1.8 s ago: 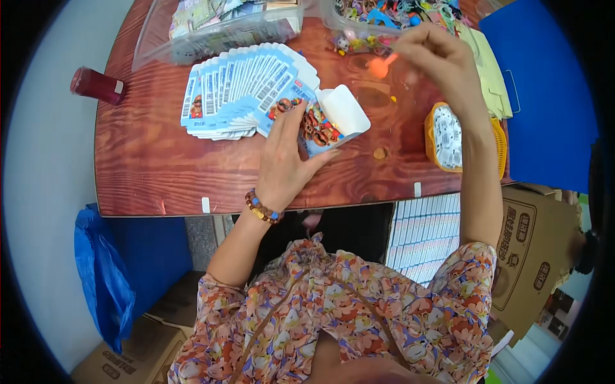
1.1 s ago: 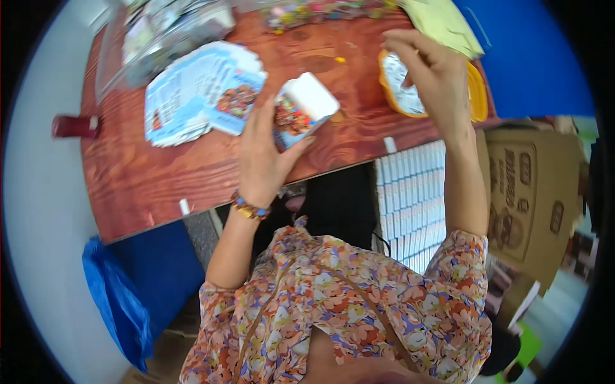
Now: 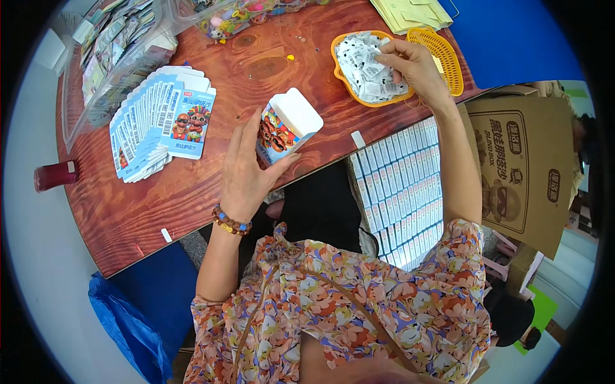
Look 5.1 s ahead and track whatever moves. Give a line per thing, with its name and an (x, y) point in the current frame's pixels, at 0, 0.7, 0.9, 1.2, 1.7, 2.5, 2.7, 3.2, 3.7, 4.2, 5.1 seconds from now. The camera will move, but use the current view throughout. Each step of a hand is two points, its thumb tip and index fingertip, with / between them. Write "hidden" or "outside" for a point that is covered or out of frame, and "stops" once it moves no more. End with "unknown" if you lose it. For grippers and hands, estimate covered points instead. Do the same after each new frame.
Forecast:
blue cartoon-printed small box: (283, 131) (288, 132) (290, 133) (294, 121) (295, 117) (277, 129) (271, 133) (276, 123) (243, 121) (234, 123) (244, 153)
small white sachet: (378, 55) (384, 54) (385, 55) (379, 58) (312, 94) hidden hidden hidden hidden hidden hidden
small yellow-backed cartoon sticker: hidden hidden hidden hidden hidden (420, 65) (422, 62) (287, 104) (247, 102) hidden hidden
left hand: (293, 155)/(261, 107) (297, 158)/(265, 109) (299, 159)/(268, 110) (302, 149)/(269, 102) (304, 142)/(270, 96) (291, 152)/(252, 112) (286, 154)/(248, 115) (287, 147)/(247, 110) (274, 139)/(223, 107) (264, 137)/(206, 111) (239, 161)/(224, 131)
right hand: (379, 58)/(378, 59) (385, 55)/(380, 49) (385, 58)/(380, 48) (380, 66)/(372, 59) (318, 93)/(307, 85) (418, 68)/(421, 60) (424, 60)/(422, 54) (299, 101)/(297, 100) (274, 133)/(259, 114) (252, 129)/(242, 106) (255, 134)/(245, 121)

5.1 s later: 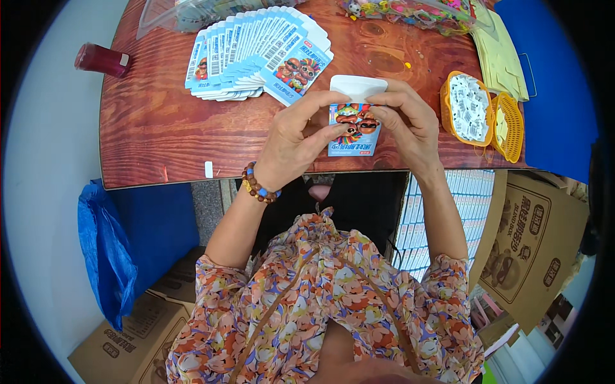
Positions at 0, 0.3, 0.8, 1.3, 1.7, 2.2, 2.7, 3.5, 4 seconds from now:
blue cartoon-printed small box: (354, 125) (356, 132) (355, 145) (354, 153) (363, 148) (377, 167) (446, 249) (384, 300) (384, 297)
left hand: (342, 129)/(344, 96) (345, 134)/(346, 104) (348, 145)/(333, 106) (350, 150)/(337, 110) (354, 146)/(355, 112) (359, 161)/(369, 138) (389, 195)/(405, 157) (366, 192)/(385, 170) (359, 192)/(377, 171)
right hand: (374, 114)/(370, 98) (381, 109)/(374, 95) (373, 121)/(362, 113) (378, 138)/(366, 122) (384, 144)/(376, 119) (392, 159)/(387, 140) (454, 254)/(448, 253) (388, 301)/(392, 300) (378, 302)/(391, 292)

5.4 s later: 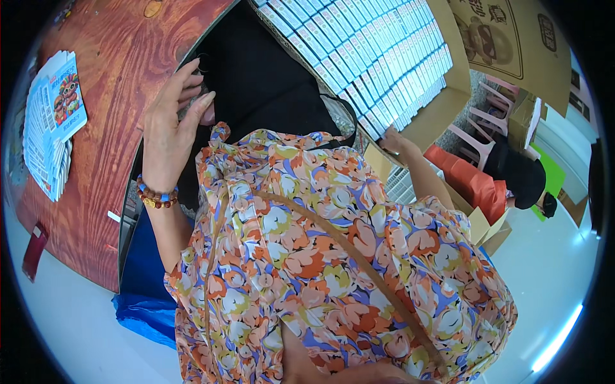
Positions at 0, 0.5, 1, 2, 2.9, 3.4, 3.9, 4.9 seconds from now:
blue cartoon-printed small box: (67, 100) (67, 100) (67, 100) (69, 102) (49, 122) (76, 112) (74, 105) (111, 113)
left hand: (205, 96)/(195, 64) (204, 101)/(195, 68) (206, 101)/(195, 69) (80, 98)/(47, 113) (45, 143)/(40, 155) (102, 112)/(43, 130) (96, 100)/(65, 121) (107, 118)/(75, 117)
right hand: (380, 141)/(386, 127) (386, 143)/(390, 124) (390, 142)/(388, 138) (357, 87)/(366, 87) unknown

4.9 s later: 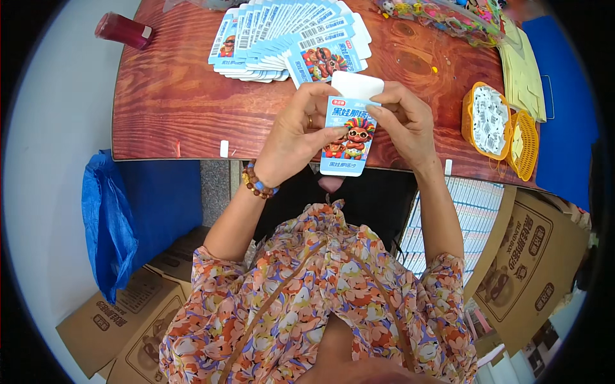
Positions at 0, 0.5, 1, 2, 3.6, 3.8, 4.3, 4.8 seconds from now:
blue cartoon-printed small box: (350, 132) (359, 144) (359, 152) (359, 154) (232, 108) (230, 102) (267, 100) (310, 68)
pink stamp-shaped card: hidden hidden hidden hidden outside outside outside (322, 14)
left hand: (346, 131)/(337, 92) (353, 148)/(344, 111) (353, 153)/(338, 109) (353, 149)/(355, 113) (260, 120)/(221, 85) (257, 113)/(218, 77) (288, 122)/(245, 73) (326, 95)/(286, 51)
right hand: (372, 113)/(372, 98) (386, 111)/(379, 102) (386, 125)/(373, 115) (383, 139)/(374, 118) outside outside outside (362, 22)/(359, 5)

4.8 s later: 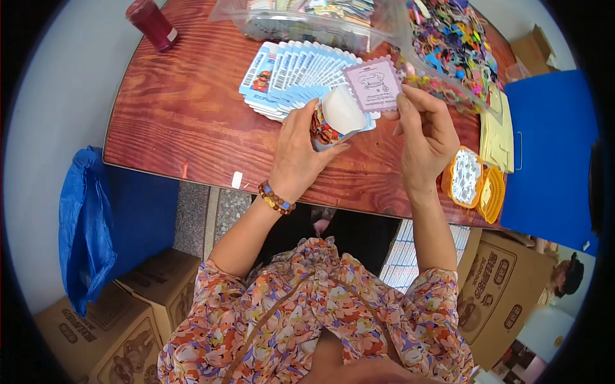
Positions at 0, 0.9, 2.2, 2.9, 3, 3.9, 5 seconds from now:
blue cartoon-printed small box: (333, 120) (349, 131) (370, 125) (370, 135) (366, 137) (382, 145) (404, 176)
light blue hair tie: hidden hidden hidden hidden hidden (413, 127) (408, 170)
left hand: (344, 146)/(319, 101) (346, 155)/(341, 106) (366, 145)/(361, 98) (366, 159)/(359, 109) (362, 160)/(354, 110) (379, 167)/(371, 122) (399, 196)/(404, 151)
right hand: (402, 101)/(404, 87) (426, 101)/(428, 88) (393, 116)/(388, 111) (464, 64)/(459, 55) (459, 64)/(455, 56) (436, 116)/(428, 117) (466, 179)/(467, 176)

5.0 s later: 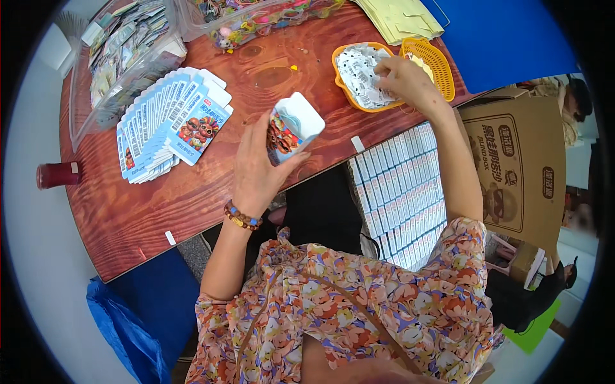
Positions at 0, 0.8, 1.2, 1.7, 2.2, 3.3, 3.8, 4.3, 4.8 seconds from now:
blue cartoon-printed small box: (289, 132) (302, 137) (300, 135) (306, 133) (311, 129) (323, 112) (318, 114) (313, 116) (308, 123)
light blue hair tie: (289, 122) (305, 128) (303, 125) (308, 122) (313, 119) hidden hidden hidden hidden
small white sachet: hidden (377, 87) (375, 86) (375, 82) (370, 74) (338, 100) (334, 103) hidden hidden
left hand: (303, 153)/(268, 110) (314, 160)/(285, 116) (313, 159)/(282, 113) (316, 158)/(285, 111) (320, 155)/(290, 107) (326, 141)/(300, 96) unknown
right hand: (380, 75)/(381, 71) (374, 91)/(379, 88) (373, 94)/(379, 90) (381, 76)/(376, 78) (379, 64)/(376, 66) (348, 90)/(348, 95) (344, 92)/(348, 95) (371, 78)/(362, 71) (418, 65)/(423, 65)

